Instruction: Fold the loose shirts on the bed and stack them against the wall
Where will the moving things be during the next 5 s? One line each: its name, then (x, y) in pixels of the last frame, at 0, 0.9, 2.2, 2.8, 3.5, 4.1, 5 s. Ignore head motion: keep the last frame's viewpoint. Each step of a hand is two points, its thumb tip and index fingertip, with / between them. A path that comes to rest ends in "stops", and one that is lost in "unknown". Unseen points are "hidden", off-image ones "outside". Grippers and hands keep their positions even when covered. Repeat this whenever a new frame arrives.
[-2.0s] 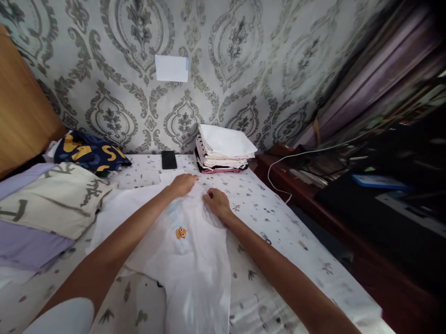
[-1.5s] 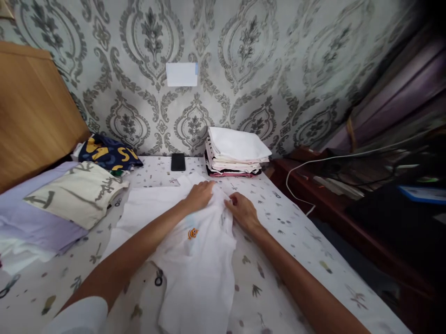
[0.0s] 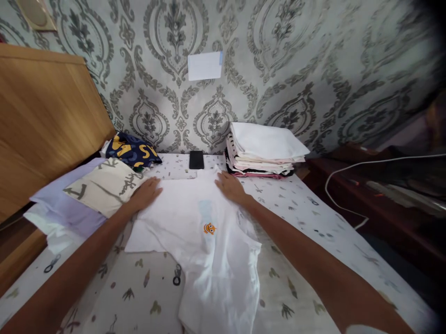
white T-shirt with orange cartoon print: (195, 225) (193, 227) (195, 236) (196, 230) (194, 222) (195, 229) (191, 238)
left hand: (161, 190)/(161, 182) (199, 172)/(201, 171) (144, 259)/(139, 261) (200, 265)/(196, 270) (241, 266)/(244, 254) (253, 285)/(262, 270) (121, 304)/(128, 290)
right hand: (217, 181)/(217, 175) (219, 185)/(217, 179) (264, 315)/(250, 315) (260, 249)/(267, 251) (250, 204)/(255, 209) (242, 199)/(238, 194) outside

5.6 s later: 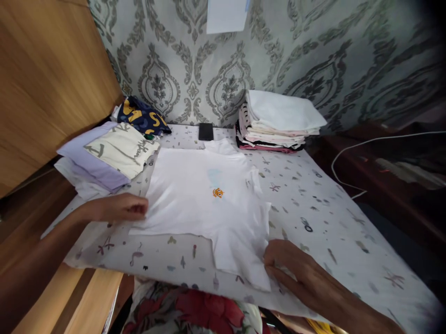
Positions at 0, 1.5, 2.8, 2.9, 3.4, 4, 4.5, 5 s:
white T-shirt with orange cartoon print: (203, 192) (203, 190) (201, 194) (200, 195) (201, 193) (200, 205) stops
left hand: (146, 216)/(138, 218) (163, 148)/(167, 145) (176, 149)/(178, 144) (175, 148)/(178, 146) (170, 145)/(172, 147) (159, 166)/(164, 170) (162, 162)/(163, 162) (183, 196)/(189, 197)
right hand: (274, 269)/(267, 264) (150, 233)/(146, 214) (219, 144)/(213, 140) (229, 144)/(226, 139) (234, 137)/(234, 138) (245, 191)/(237, 189) (242, 181)/(240, 185) (176, 176)/(174, 176)

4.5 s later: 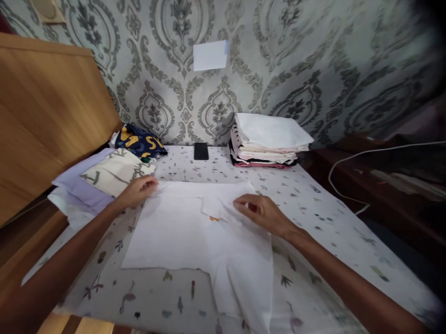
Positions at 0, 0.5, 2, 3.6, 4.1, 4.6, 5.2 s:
white T-shirt with orange cartoon print: (199, 232) (197, 231) (197, 228) (201, 208) stops
left hand: (156, 186)/(157, 185) (176, 223)/(184, 223) (161, 196)/(157, 183) (154, 204)/(152, 198) (154, 206)/(150, 199) (180, 228)/(185, 207) (150, 199)/(153, 185)
right hand: (237, 203)/(235, 207) (171, 200)/(169, 199) (244, 190)/(246, 181) (264, 222)/(259, 214) (268, 232)/(258, 224) (220, 212)/(218, 197) (219, 210)/(220, 197)

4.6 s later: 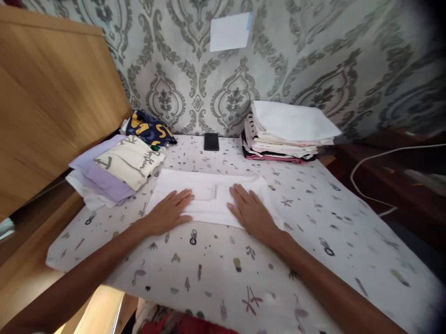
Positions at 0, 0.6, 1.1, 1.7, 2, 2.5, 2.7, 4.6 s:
white T-shirt with orange cartoon print: (211, 198) (209, 197) (209, 196) (227, 199) (228, 199) (228, 199) (229, 200) (258, 199)
left hand: (189, 216)/(195, 196) (161, 186)/(163, 173) (164, 173)/(165, 172) (208, 168)/(205, 166) (216, 172)/(207, 174) (209, 174)/(207, 165) (189, 175)/(183, 172) (253, 220)/(260, 225)
right hand: (229, 204)/(228, 188) (228, 201)/(230, 189) (151, 213)/(151, 210) (200, 215)/(206, 217) (207, 216)/(211, 221) (213, 215)/(212, 214) (211, 200)/(207, 188) (273, 186)/(270, 179)

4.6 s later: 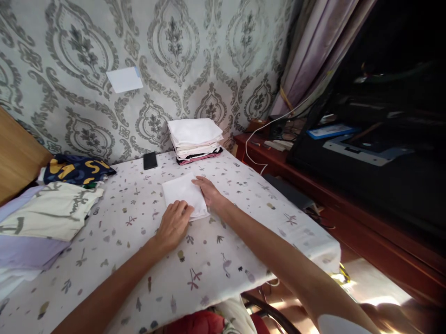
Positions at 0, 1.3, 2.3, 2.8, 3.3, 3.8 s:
white T-shirt with orange cartoon print: (185, 196) (183, 201) (165, 205) (173, 196) (189, 114) (189, 128)
left hand: (183, 213)/(190, 214) (172, 213)/(168, 202) (161, 199)/(158, 197) (165, 193)/(166, 185) unknown
right hand: (192, 181)/(192, 177) (181, 182)/(181, 180) (164, 195)/(163, 186) (189, 186)/(192, 183) (205, 109)/(207, 102) (189, 128)/(188, 125)

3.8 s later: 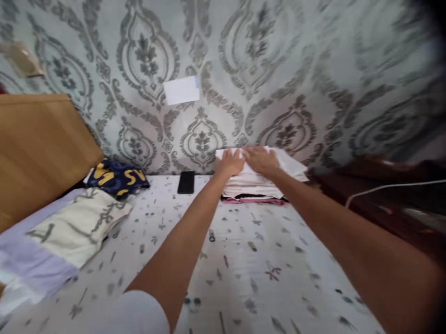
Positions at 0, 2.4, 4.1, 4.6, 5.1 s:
cream shirt with gray lettering: (80, 224) (196, 305) outside (176, 309) (187, 298)
right hand: (243, 157)/(241, 152) outside/(252, 320) outside outside (236, 231)/(237, 232)

